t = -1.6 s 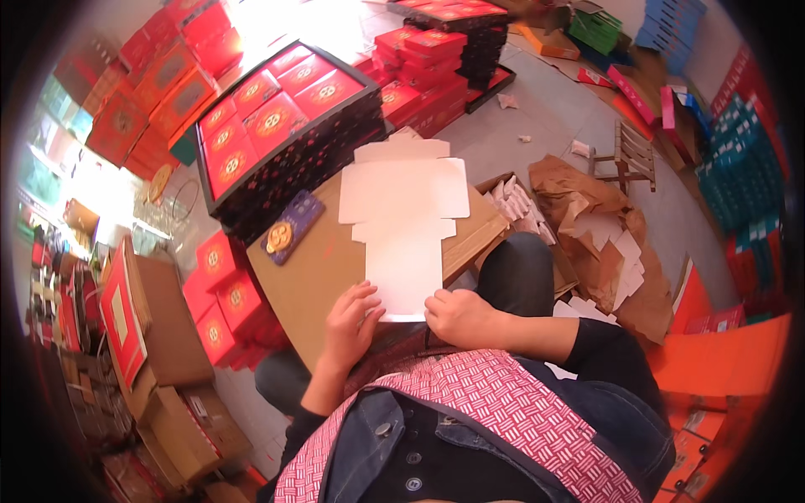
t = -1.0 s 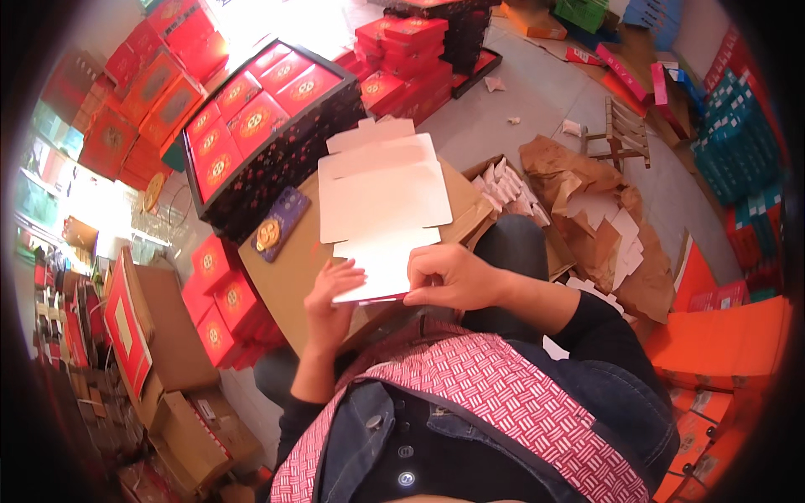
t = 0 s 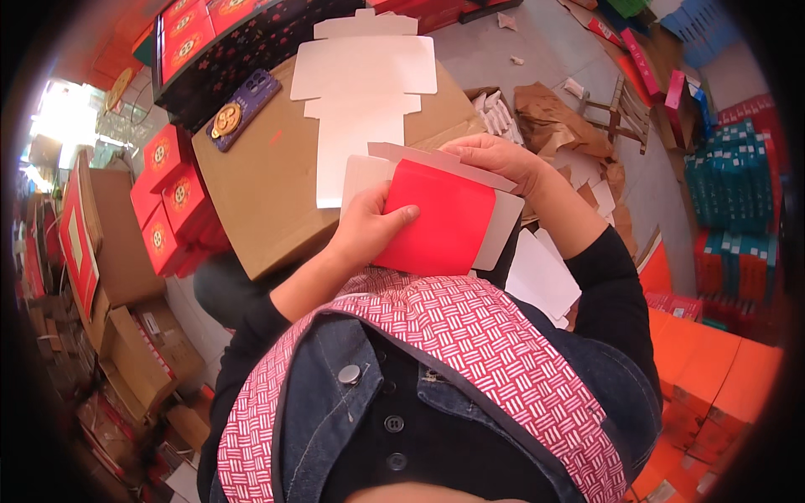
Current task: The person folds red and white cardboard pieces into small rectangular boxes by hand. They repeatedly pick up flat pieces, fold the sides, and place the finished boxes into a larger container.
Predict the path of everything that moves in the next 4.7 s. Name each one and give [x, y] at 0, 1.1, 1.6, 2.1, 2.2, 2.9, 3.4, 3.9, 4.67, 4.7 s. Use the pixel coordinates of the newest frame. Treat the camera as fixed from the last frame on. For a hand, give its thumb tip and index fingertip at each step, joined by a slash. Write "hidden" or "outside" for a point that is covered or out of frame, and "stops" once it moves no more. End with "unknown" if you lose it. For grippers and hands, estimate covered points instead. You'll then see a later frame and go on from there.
red and white cardboard box blank: [436, 214] [421, 223] [416, 222] [410, 222] [406, 222] [399, 222] [393, 223] stops
left hand: [416, 208]/[417, 197] [403, 222]/[385, 187] [396, 224]/[378, 189] [390, 224]/[374, 188] [387, 206]/[382, 183] [382, 189]/[389, 185] [376, 186]/[384, 182] [376, 186]/[384, 182] [375, 193]/[382, 187] [375, 193]/[382, 187]
right hand: [450, 147]/[433, 162] [434, 180]/[412, 169] [427, 174]/[406, 161] [424, 178]/[404, 166] [419, 181]/[400, 169] [420, 182]/[398, 167] [432, 190]/[398, 166] [430, 190]/[398, 164] [427, 203]/[391, 176] [427, 204]/[391, 177]

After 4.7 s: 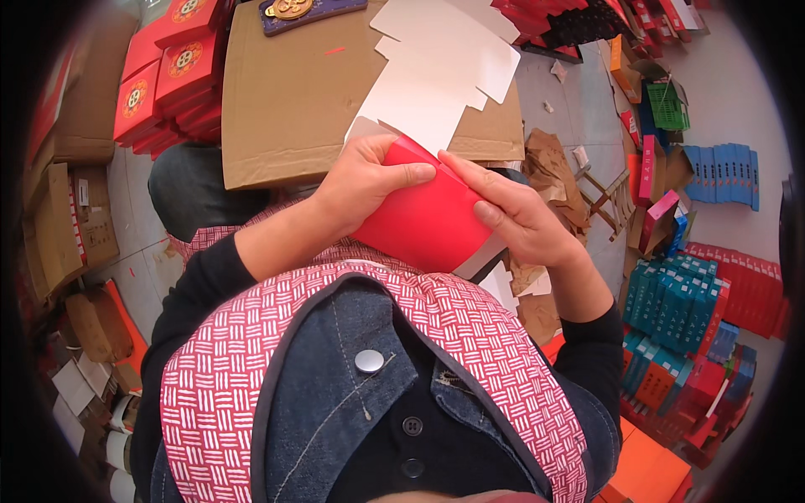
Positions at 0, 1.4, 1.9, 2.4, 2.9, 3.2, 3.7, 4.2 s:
red and white cardboard box blank: [425, 206] [478, 83] [388, 139] [379, 131] [378, 134] [372, 136] [377, 148] [379, 146]
left hand: [429, 167]/[433, 164] [411, 55]/outside [359, 68]/[373, 57] [338, 60]/[355, 63] [332, 66]/[350, 66] [326, 70]/[341, 64] [335, 78]/[352, 74] [328, 73]/[350, 70]
right hand: [477, 205]/[452, 161] [515, 133]/[537, 86] [474, 92]/[450, 80] [455, 77]/[426, 86] [447, 77]/[419, 93] [446, 80]/[416, 80] [450, 90]/[413, 92] [461, 82]/[451, 63]

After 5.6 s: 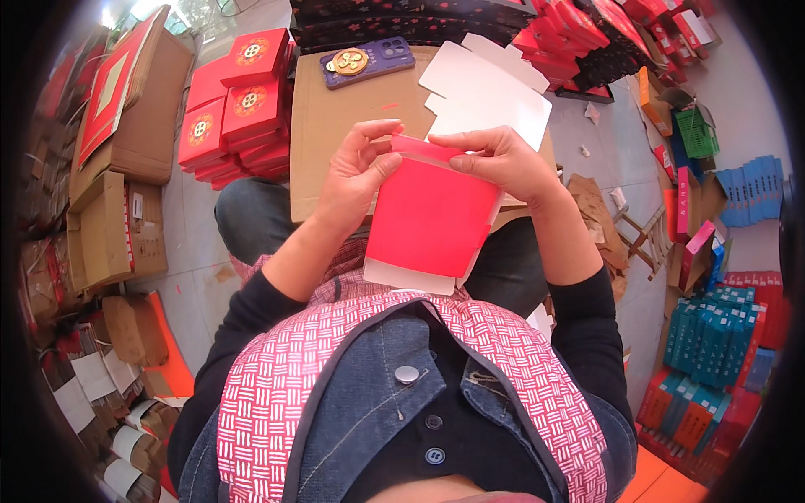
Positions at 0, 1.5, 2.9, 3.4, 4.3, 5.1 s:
red and white cardboard box blank: [431, 211] [439, 202] [413, 182] [460, 173] [478, 163] [481, 146]
left hand: [400, 156]/[399, 128] [407, 159]/[411, 149] [346, 116]/[364, 108] [336, 96]/[367, 88] [384, 255]/[387, 237] [355, 203]/[345, 187]
right hand: [454, 163]/[434, 141] [461, 158]/[467, 119] [556, 173]/[561, 157] [523, 170]/[524, 157] [539, 168]/[542, 156] [570, 121]/[556, 113]

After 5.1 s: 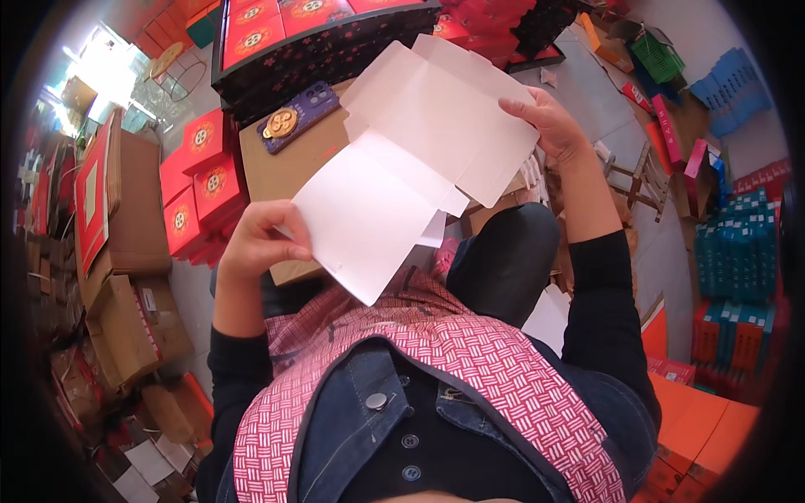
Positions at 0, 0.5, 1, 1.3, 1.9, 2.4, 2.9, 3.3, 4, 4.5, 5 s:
red and white cardboard box blank: [413, 163] [391, 149] [421, 243] [408, 249] [396, 267] [389, 267] [385, 265] [383, 262] [352, 212] [370, 233] [377, 255]
left hand: [310, 259]/[299, 246] [285, 164]/[282, 130] [399, 227]/[392, 184] [398, 243]/[389, 184] [381, 244]/[360, 221] [373, 240]/[384, 235] [360, 224]/[376, 229] [358, 216]/[371, 222] [301, 187]/[295, 161] [313, 184]/[330, 175] [327, 194]/[342, 186]
right hand: [502, 101]/[488, 98] [479, 133]/[466, 119] [489, 134]/[447, 173] [415, 184]/[409, 206] [412, 213]/[392, 205] [408, 218]/[387, 209] [424, 220]/[389, 205] [421, 226]/[390, 208] [404, 175]/[396, 153] [411, 157]/[397, 162] [386, 157]/[384, 164]

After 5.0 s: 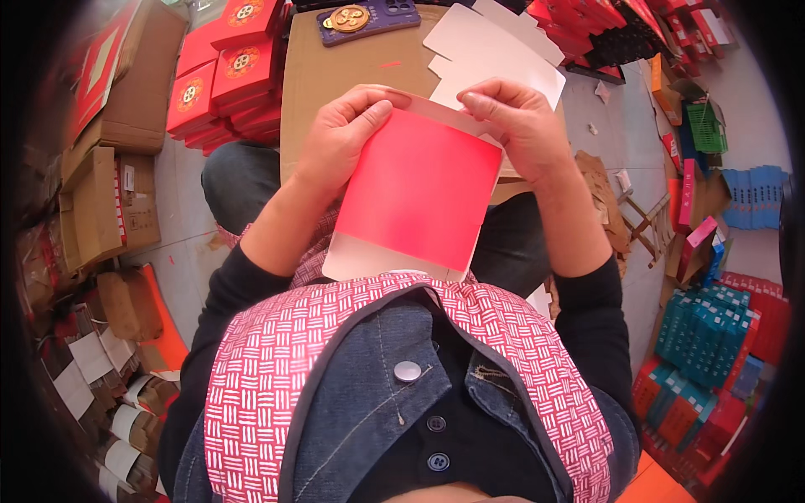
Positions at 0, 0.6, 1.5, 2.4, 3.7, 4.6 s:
red and white cardboard box blank: [418, 189] [424, 183] [423, 185] [422, 169] [368, 152] [410, 102]
left hand: [387, 103]/[405, 103] [389, 100]/[390, 80] [382, 96]/[396, 83] [366, 85]/[379, 89] [322, 72]/[335, 50] [362, 64]/[370, 60]
right hand: [471, 91]/[463, 97] [447, 105]/[429, 96] [456, 111]/[431, 95] [489, 127]/[493, 101] [590, 111]/[581, 102] [543, 180]/[548, 181]

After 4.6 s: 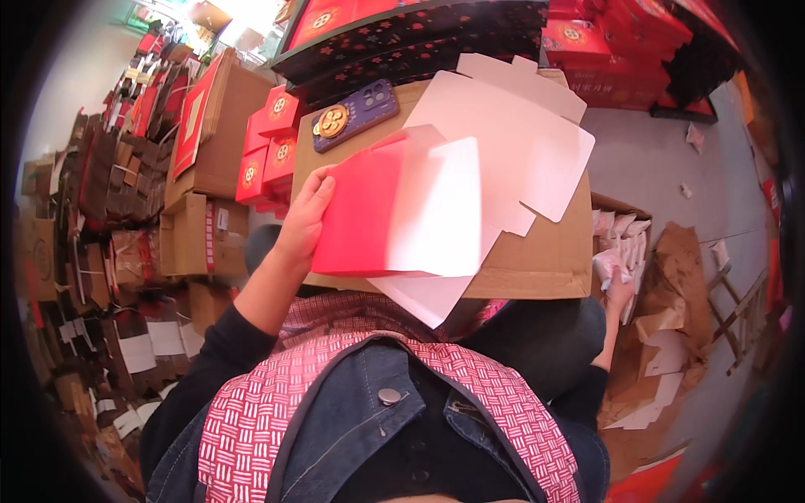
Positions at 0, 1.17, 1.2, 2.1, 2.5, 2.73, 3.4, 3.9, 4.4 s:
red and white cardboard box blank: [390, 207] [374, 287] [376, 298] [375, 319] [371, 308] [366, 308] [361, 312] [357, 316] [357, 318]
left hand: [329, 179]/[345, 169] [330, 284]/[329, 234] [332, 294]/[332, 243] [329, 375]/[321, 301] [320, 343]/[299, 300] [320, 339]/[298, 299] [322, 383]/[309, 331] [318, 384]/[307, 332] [314, 378]/[307, 335]
right hand: [617, 265]/[626, 264] [418, 320]/[480, 269] [419, 329]/[479, 280] [446, 332]/[471, 295] [448, 321]/[464, 283] [439, 322]/[458, 282] [429, 323]/[450, 283] [420, 321]/[439, 282] [420, 320]/[435, 282]

